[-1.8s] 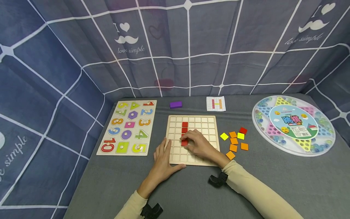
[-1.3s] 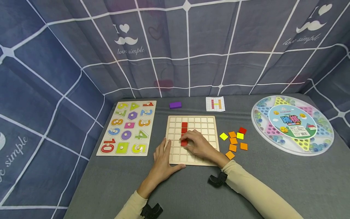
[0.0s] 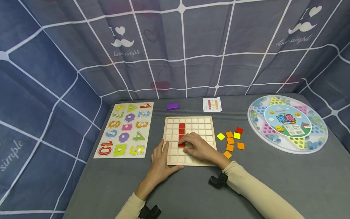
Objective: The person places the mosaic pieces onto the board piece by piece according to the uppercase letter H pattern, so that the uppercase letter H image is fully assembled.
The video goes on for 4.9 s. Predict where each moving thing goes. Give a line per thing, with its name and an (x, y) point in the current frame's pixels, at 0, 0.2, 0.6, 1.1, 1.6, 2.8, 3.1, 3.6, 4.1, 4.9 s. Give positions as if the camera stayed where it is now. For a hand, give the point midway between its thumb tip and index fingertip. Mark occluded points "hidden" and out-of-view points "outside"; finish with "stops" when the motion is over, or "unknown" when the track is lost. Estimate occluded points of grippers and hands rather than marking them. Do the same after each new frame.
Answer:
red square tile: (239, 130) (239, 130) (239, 130) hidden hidden (228, 127) (227, 127) (227, 127) (227, 126) (208, 132)
right hand: (180, 148) (183, 148) (204, 139) (228, 133) (226, 131) (225, 127) (226, 127) (226, 127) (225, 127) (204, 133)

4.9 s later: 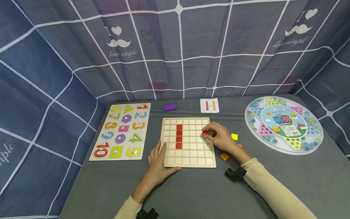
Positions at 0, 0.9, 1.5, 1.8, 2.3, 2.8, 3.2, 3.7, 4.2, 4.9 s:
red square tile: (206, 133) (179, 153) stops
right hand: (202, 135) (175, 155) (175, 158) (175, 159) (176, 159) (175, 156) (175, 157) (177, 158) (199, 147) (218, 139)

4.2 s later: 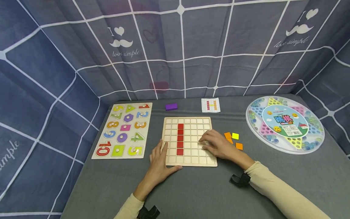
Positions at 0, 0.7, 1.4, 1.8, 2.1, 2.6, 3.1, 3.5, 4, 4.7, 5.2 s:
yellow square tile: (219, 137) (220, 137) (220, 137) (220, 137) (220, 136) (204, 133) (188, 137) stops
right hand: (200, 146) (219, 138) (220, 138) (221, 138) (221, 137) (204, 136) (188, 139) (187, 140) (188, 140) (222, 134) (232, 135)

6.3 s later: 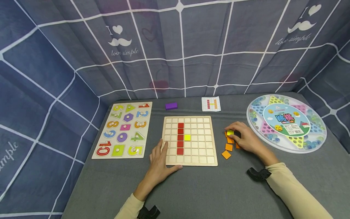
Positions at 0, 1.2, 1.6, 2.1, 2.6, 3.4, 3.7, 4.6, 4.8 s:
yellow square tile: (230, 133) (193, 138) stops
orange square tile: (226, 155) (226, 155) (226, 155) (226, 155) (226, 154) (226, 154) (224, 151) (200, 125) (200, 125)
right hand: (227, 133) (190, 139) (198, 138) (222, 148) (225, 156) (225, 157) (222, 153) (199, 126) (199, 126)

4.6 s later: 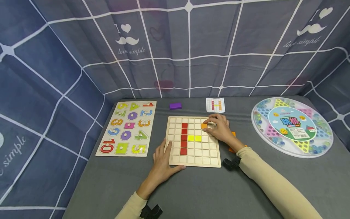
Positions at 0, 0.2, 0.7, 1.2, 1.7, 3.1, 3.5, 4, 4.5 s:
orange square tile: (234, 134) (234, 134) (234, 134) (234, 134) hidden (232, 134) (232, 134) (231, 133) (208, 132)
right hand: (203, 127) (203, 127) (204, 127) (204, 127) (205, 127) (229, 133) (229, 133) (228, 133) (205, 132)

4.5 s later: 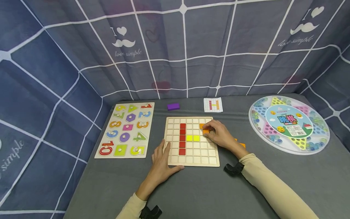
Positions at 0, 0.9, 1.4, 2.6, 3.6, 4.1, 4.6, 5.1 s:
orange square tile: hidden hidden hidden (233, 148) (233, 148) (228, 146) (205, 138) (203, 138)
right hand: (203, 132) (199, 133) (202, 135) (232, 151) (232, 151) (226, 148) (203, 141) (201, 140)

